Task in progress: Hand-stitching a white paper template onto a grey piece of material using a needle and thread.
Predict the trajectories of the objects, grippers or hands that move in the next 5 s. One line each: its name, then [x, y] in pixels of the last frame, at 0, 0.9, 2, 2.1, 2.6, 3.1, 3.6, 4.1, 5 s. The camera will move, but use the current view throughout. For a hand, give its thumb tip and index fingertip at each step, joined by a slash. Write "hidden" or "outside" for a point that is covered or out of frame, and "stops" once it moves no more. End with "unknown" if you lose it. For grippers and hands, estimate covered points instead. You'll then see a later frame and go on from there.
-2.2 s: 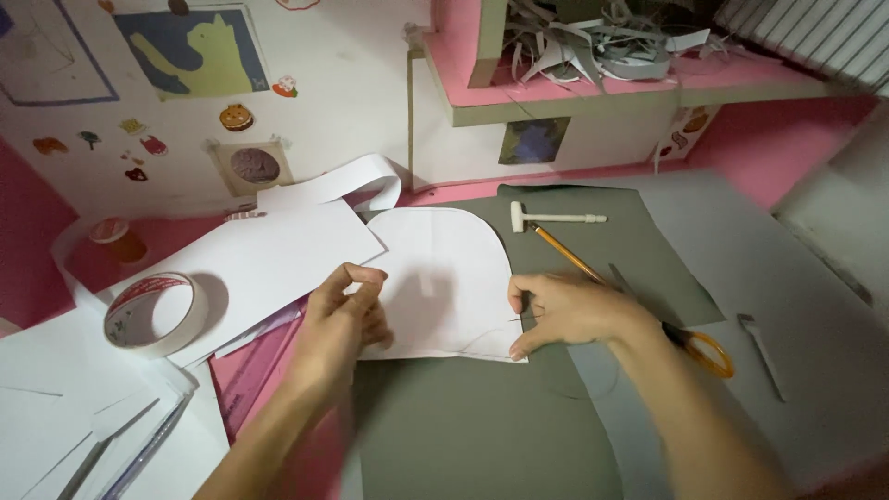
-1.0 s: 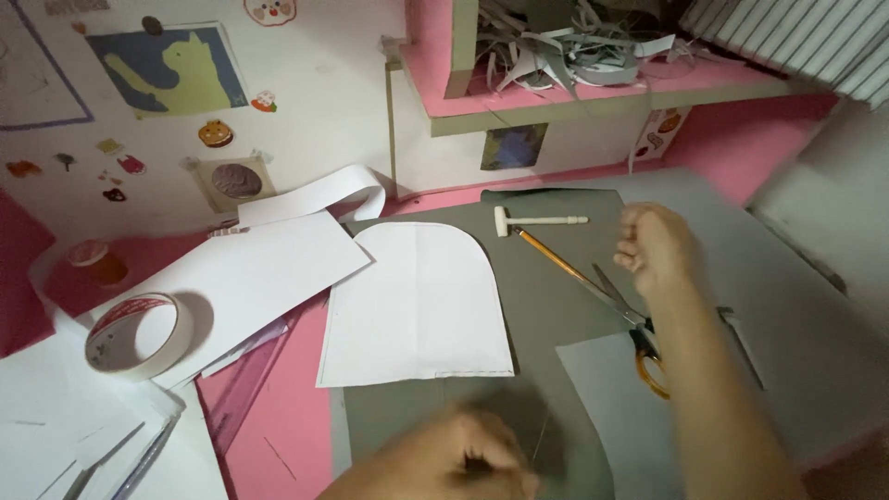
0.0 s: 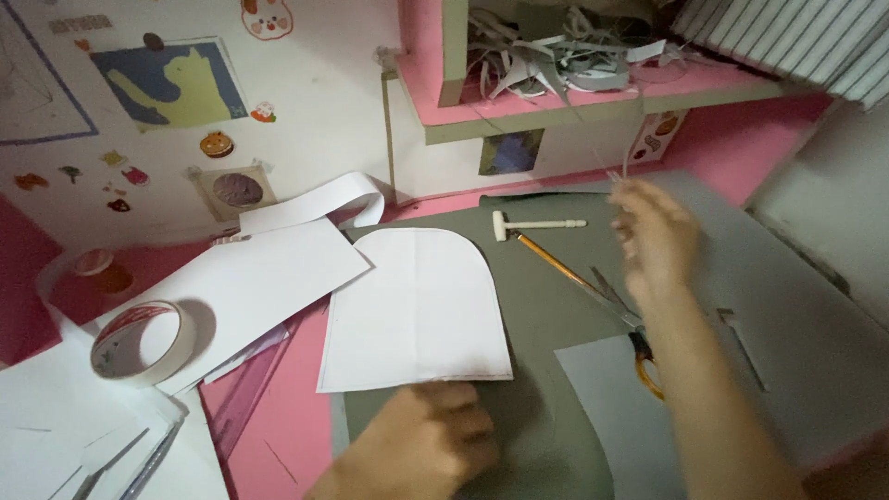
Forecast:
sewing needle with thread: [611, 175] [428, 362] [418, 372] [417, 372] [422, 370] [423, 359] [425, 362] [427, 346] [420, 364]
left hand: [496, 458]/[464, 458] [436, 405]/[427, 348] [408, 392]/[414, 386] [408, 390]/[409, 386] [413, 382]/[394, 399] [384, 376]/[390, 387] [407, 354]/[404, 354] [411, 368]/[414, 370] [399, 355]/[403, 352]
right hand: [618, 200]/[626, 183] [427, 362]/[434, 359] [418, 370]/[437, 372] [421, 370]/[439, 374] [426, 368]/[444, 370] [431, 353]/[449, 367] [428, 341]/[446, 363] [431, 335]/[428, 348] [441, 338]/[423, 341]

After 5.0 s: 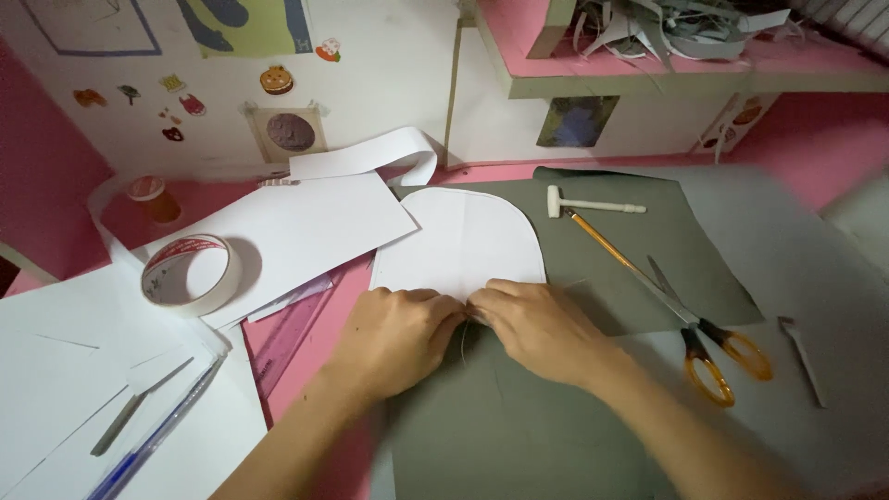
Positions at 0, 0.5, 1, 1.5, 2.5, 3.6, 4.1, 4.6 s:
arch-shaped white paper template with grey backing: [461, 257] [458, 253] [451, 248] [460, 242] [455, 243] [455, 237] [444, 233] [449, 239]
sewing needle with thread: [465, 331] [464, 314] [472, 315] [470, 298] [472, 308] [473, 308] [717, 192] [465, 294]
left hand: [446, 319]/[448, 316] [445, 304]/[450, 302] [447, 309]/[450, 305] [447, 293]/[451, 287] [446, 299]/[452, 293] [454, 291]/[451, 289] [432, 284]/[433, 280] [449, 292]/[452, 288]
right hand: [491, 308]/[469, 308] [496, 291]/[488, 281] [509, 288]/[505, 282] [601, 224]/[572, 210] [484, 285]/[465, 290] [474, 296]/[484, 287] [688, 200]/[704, 196] [478, 299]/[475, 286]

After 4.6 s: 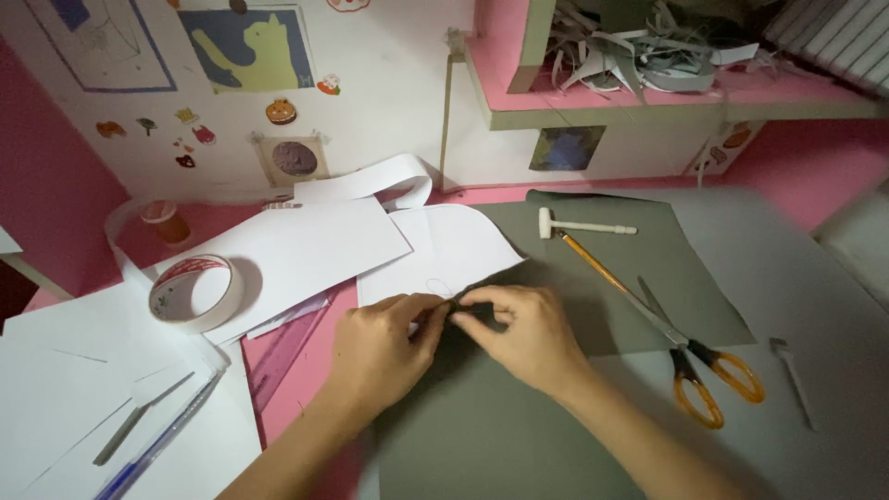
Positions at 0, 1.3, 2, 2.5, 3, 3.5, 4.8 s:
sewing needle with thread: [453, 311] [472, 280] [454, 324] [452, 328] [451, 326] [452, 323] [461, 295]
left hand: [436, 309]/[440, 305] [443, 355]/[442, 347] [430, 345]/[430, 325] [430, 347]/[431, 330] [426, 350]/[431, 346] [434, 338]/[430, 339] [437, 312]/[444, 319]
right hand: [465, 316]/[462, 304] [490, 284]/[472, 268] [460, 318]/[447, 312] [458, 320]/[445, 316] [463, 317]/[448, 323] [463, 320]/[457, 330] [473, 296]/[459, 291]

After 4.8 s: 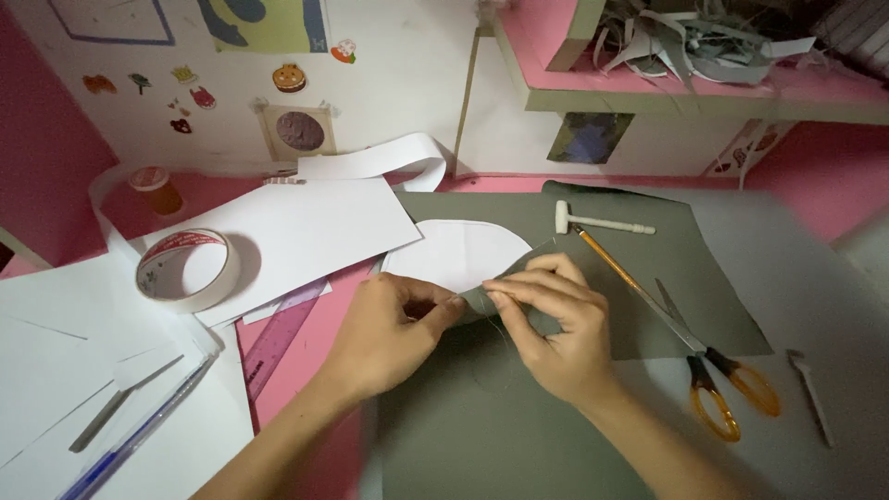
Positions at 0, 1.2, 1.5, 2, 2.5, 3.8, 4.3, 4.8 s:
sewing needle with thread: [482, 289] [441, 296] [435, 294] [435, 294] [439, 294] [435, 291] [437, 290] [467, 291]

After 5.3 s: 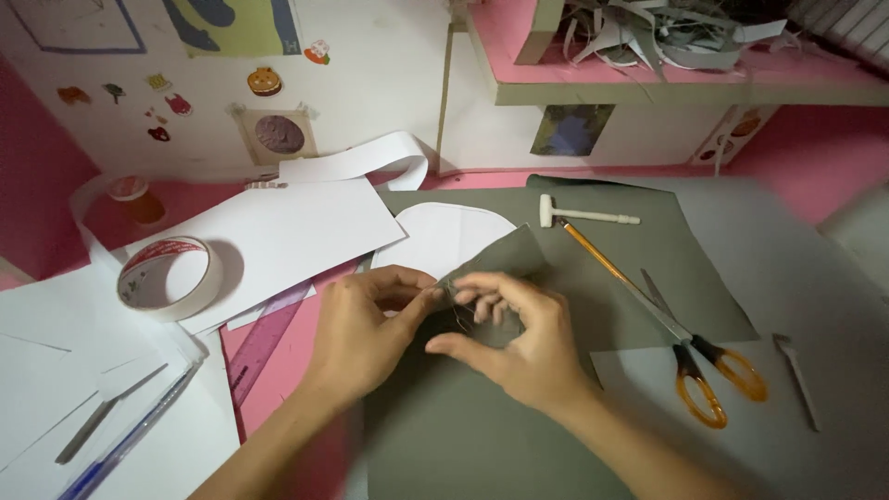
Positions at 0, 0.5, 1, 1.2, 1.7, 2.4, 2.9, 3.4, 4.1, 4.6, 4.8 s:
arch-shaped white paper template with grey backing: [456, 253] [452, 248] [452, 250] [451, 247] [452, 251] [453, 264] [459, 272] [458, 272] [457, 270] [436, 259] [438, 258]
sewing needle with thread: [456, 306] [452, 301] [455, 296] [459, 301] [514, 272] [531, 247] [548, 230] [564, 213] [530, 250] [618, 246] [566, 251]
left hand: [438, 294]/[441, 290] [424, 295]/[435, 284] [430, 300]/[452, 295] [439, 306]/[451, 293] [458, 321]/[469, 320] [443, 330]/[432, 351] [448, 355]/[446, 353] [440, 351]/[443, 348] [441, 344]/[445, 337] [451, 348]/[460, 337] [441, 348]/[463, 324]
right hand: [431, 343]/[460, 285] [454, 308]/[439, 308] [458, 308]/[453, 335] [460, 308]/[447, 324] [508, 273]/[517, 281] [574, 212]/[566, 224] [745, 186]/[723, 192] [569, 223]/[570, 218] [535, 258]/[528, 248] [633, 222]/[646, 198] [573, 239]/[578, 218]

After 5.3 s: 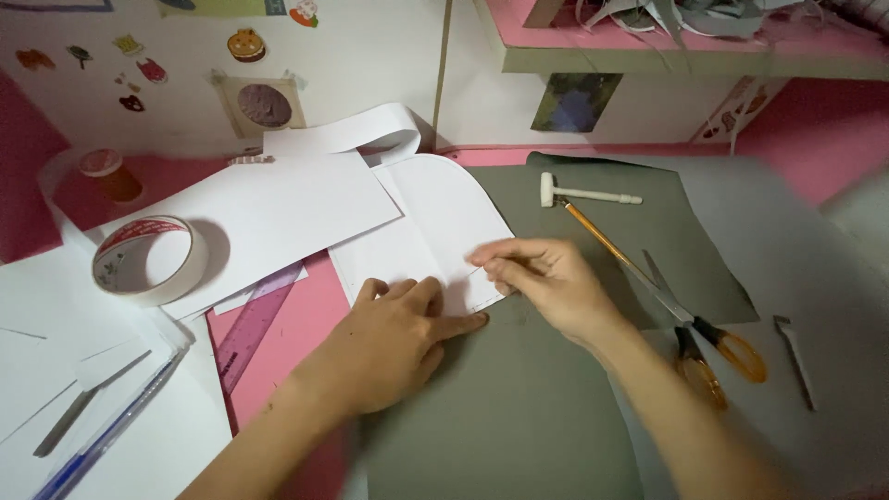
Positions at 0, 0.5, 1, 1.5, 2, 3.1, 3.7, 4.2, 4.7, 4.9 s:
sewing needle with thread: [472, 271] [471, 301] [469, 306] [469, 305] [468, 304] [469, 301] [466, 300] [468, 294] stops
left hand: [433, 346]/[469, 328] [429, 346]/[477, 327] [426, 347]/[475, 327] [425, 340]/[475, 329] [425, 342]/[475, 330] [435, 333]/[431, 328] [432, 328]/[441, 319] [435, 312]/[432, 313] [430, 305]/[444, 299] [428, 291]/[439, 286]
right hand: [490, 266]/[473, 258] [475, 284]/[471, 287] [471, 288]/[469, 294] [471, 289]/[472, 296] [471, 290]/[473, 297] [477, 290]/[464, 287] [474, 292]/[464, 289] [474, 286]/[465, 283] [468, 277]/[462, 281] [472, 283]/[463, 287]

